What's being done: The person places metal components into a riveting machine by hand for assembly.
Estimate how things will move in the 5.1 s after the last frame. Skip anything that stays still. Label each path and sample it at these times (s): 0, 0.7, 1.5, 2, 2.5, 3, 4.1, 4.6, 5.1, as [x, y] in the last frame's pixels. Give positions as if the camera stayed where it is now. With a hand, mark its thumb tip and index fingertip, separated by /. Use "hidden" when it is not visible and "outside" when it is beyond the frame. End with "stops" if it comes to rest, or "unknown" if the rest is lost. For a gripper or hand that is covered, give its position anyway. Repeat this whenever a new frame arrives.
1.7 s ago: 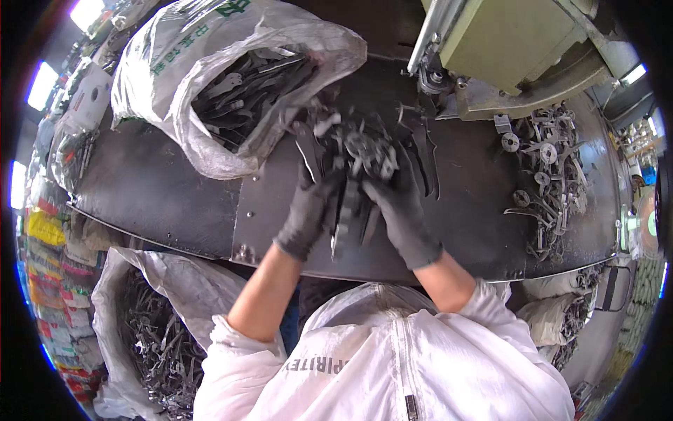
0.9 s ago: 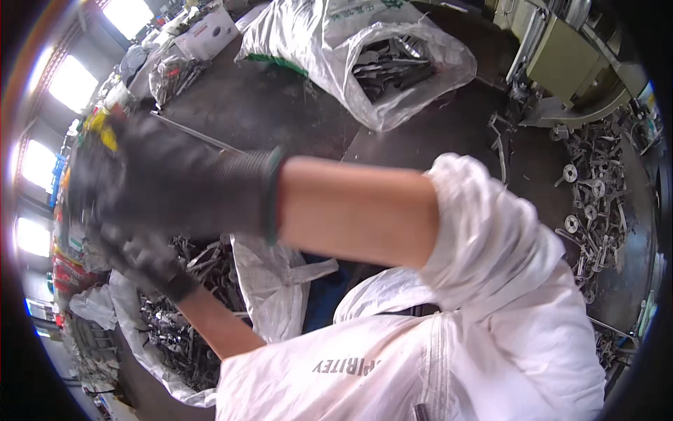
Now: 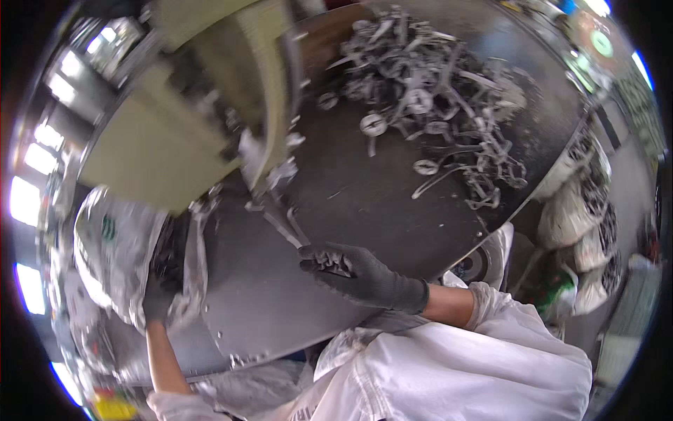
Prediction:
metal lever and bracket assembly: [282, 219] [282, 219] [282, 219] [285, 216] [284, 212] [280, 213] [271, 234] [270, 232] [277, 226]
curved metal lever: hidden hidden hidden hidden [239, 253] [249, 267] [240, 287] [242, 285] [250, 279]
left hand: [172, 279]/[169, 261] [168, 282]/[152, 260] [209, 232]/[185, 217] [200, 239]/[184, 231] [252, 261]/[250, 260] [265, 272]/[261, 267] [252, 282]/[245, 277] [255, 281]/[248, 278] [264, 277]/[238, 266]
right hand: [318, 277]/[305, 252] [459, 126]/[458, 120] [400, 162]/[410, 130] [289, 203]/[287, 195] [294, 202]/[291, 199] [290, 202]/[288, 201] [274, 219]/[271, 206] [270, 217]/[264, 212] outside

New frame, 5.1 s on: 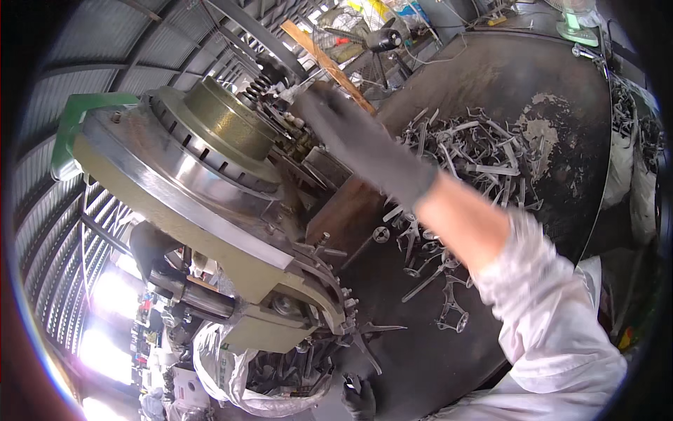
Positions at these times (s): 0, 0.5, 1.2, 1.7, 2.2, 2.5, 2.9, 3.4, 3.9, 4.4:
curved metal lever: [352, 383] [354, 380] [353, 377] [352, 380] [352, 382] [351, 379] [351, 377] [354, 378] [351, 366] [351, 366]
left hand: [364, 380]/[342, 374] [365, 379]/[346, 371] [365, 376]/[356, 374] [365, 378]/[355, 375] [364, 379]/[355, 376] [361, 378]/[352, 373] [362, 378]/[353, 371] [364, 378]/[354, 372] [359, 374]/[360, 369] [357, 372]/[360, 372]
right hand: [296, 121]/[302, 112] [259, 65]/[244, 65] [325, 156]/[321, 138] [394, 337]/[389, 324] [390, 354]/[380, 343] [388, 351]/[379, 336] [369, 356]/[366, 327] [375, 330]/[372, 328] stops

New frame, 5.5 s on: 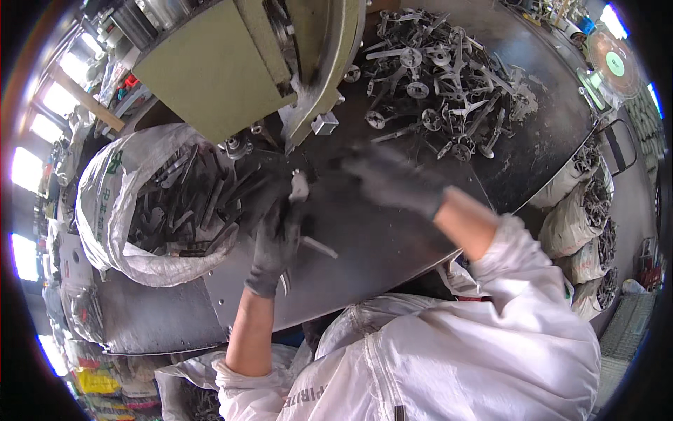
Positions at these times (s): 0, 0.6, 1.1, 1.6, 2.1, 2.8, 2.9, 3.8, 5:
curved metal lever: [298, 191] [284, 169] [277, 170] [282, 169] [294, 179] [325, 214] [324, 222] [289, 263] [289, 263]
curved metal lever: hidden hidden hidden hidden hidden [306, 178] [309, 176] [274, 202] [290, 190]
metal handle with ring end: hidden [314, 144] [302, 158] [305, 162] [310, 161] hidden hidden hidden hidden
metal handle with ring end: hidden [392, 133] [392, 133] [392, 133] [392, 133] [392, 133] [392, 133] [420, 134] [312, 168]
left hand: [297, 207]/[291, 189] [284, 181]/[290, 176] [280, 182]/[286, 176] [292, 192]/[292, 181] [234, 184]/[230, 173] [316, 203]/[309, 188] [324, 199]/[316, 185] [270, 198]/[279, 205] [233, 179]/[231, 175]
right hand: [353, 179]/[340, 170] [321, 148]/[315, 142] [306, 164]/[304, 155] [311, 173]/[309, 166] [311, 166]/[307, 161] [314, 182]/[307, 175] [314, 185]/[306, 177] [422, 176]/[428, 146] [316, 172]/[314, 162]

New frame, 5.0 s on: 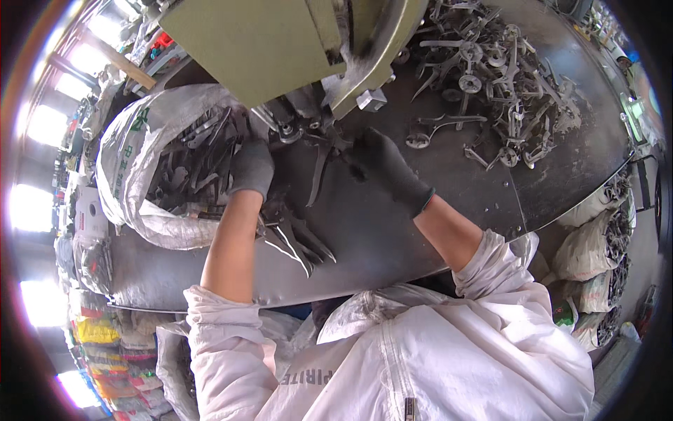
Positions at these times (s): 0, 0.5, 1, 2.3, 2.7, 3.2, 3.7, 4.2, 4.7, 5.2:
curved metal lever: [320, 168] [337, 170] [362, 201] [323, 246] stops
curved metal lever: hidden [253, 164] [350, 145] [319, 167] [331, 168] [330, 204] [330, 239] stops
curved metal lever: hidden hidden hidden hidden hidden [356, 167] [338, 168] [318, 147] [315, 144] [326, 160]
metal handle with ring end: [440, 124] [440, 124] [440, 124] [338, 148] [343, 150] [348, 144] hidden hidden hidden hidden
metal handle with ring end: hidden hidden hidden hidden hidden hidden hidden [351, 125] [341, 131] [332, 137]
left hand: [261, 149]/[259, 145] [266, 178]/[259, 156] [350, 156]/[356, 160] [246, 200]/[241, 194] [243, 181]/[235, 168] [344, 188]/[342, 170] [335, 182]/[340, 181] [313, 155]/[321, 154] [307, 148]/[323, 153] [320, 172]/[317, 163]
right hand: [348, 152]/[348, 141] [352, 159]/[352, 150] [341, 171]/[335, 161] [340, 146]/[339, 148] [347, 150]/[347, 153] [336, 156]/[332, 150] [517, 66]/[502, 53] [355, 125]/[346, 123] [345, 144]/[337, 129] [346, 143]/[352, 125]

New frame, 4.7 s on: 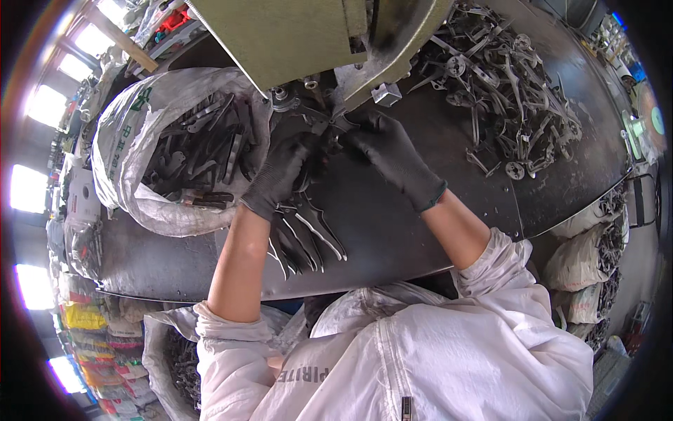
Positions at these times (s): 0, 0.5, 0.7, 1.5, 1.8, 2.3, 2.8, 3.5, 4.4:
curved metal lever: [319, 135] [328, 148] [331, 153] [311, 138] [327, 134] [326, 155] [325, 155] hidden [308, 214]
curved metal lever: hidden hidden hidden hidden hidden hidden hidden [346, 150] [319, 138]
metal handle with ring end: [345, 124] [336, 130] [339, 127] [344, 129] [346, 129] [355, 138] [348, 139] hidden hidden
left hand: [310, 139]/[326, 145] [321, 164]/[318, 155] [326, 168]/[323, 154] [305, 152]/[315, 156] [320, 146]/[326, 147] [267, 130]/[257, 123] [232, 146]/[223, 140] [341, 166]/[332, 146] [310, 147]/[316, 140]
right hand: [349, 137]/[341, 122] [350, 136]/[357, 119] [342, 160]/[344, 136] [355, 121]/[351, 104] [346, 134]/[341, 130] [352, 140]/[346, 137] [348, 143]/[343, 139] [394, 138]/[393, 121] [354, 134]/[348, 124]

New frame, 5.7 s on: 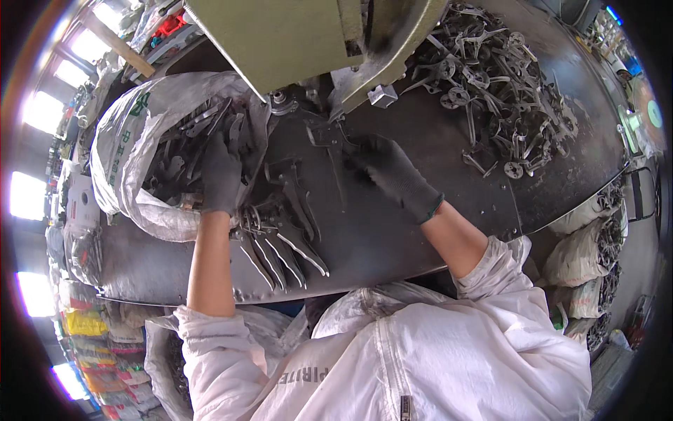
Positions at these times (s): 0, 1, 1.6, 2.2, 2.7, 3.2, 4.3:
curved metal lever: [334, 161] [327, 215] stops
curved metal lever: hidden [303, 145] [315, 141] [325, 157] [324, 153] [328, 167] [323, 215]
curved metal lever: hidden hidden hidden hidden hidden [268, 160] [309, 153]
metal handle with ring end: hidden hidden [370, 108] [354, 140] [347, 138] [350, 146] hidden
left hand: [236, 137]/[223, 130] [308, 167]/[306, 153] [311, 166]/[313, 144] [293, 145]/[287, 130] [239, 129]/[243, 122] [277, 185]/[271, 158] [316, 175]/[315, 169]
right hand: [351, 152]/[346, 146] [529, 93]/[526, 69] [372, 116]/[370, 104] [353, 145]/[348, 135] [348, 145]/[345, 133] [346, 155]/[341, 152] [537, 125]/[532, 113]

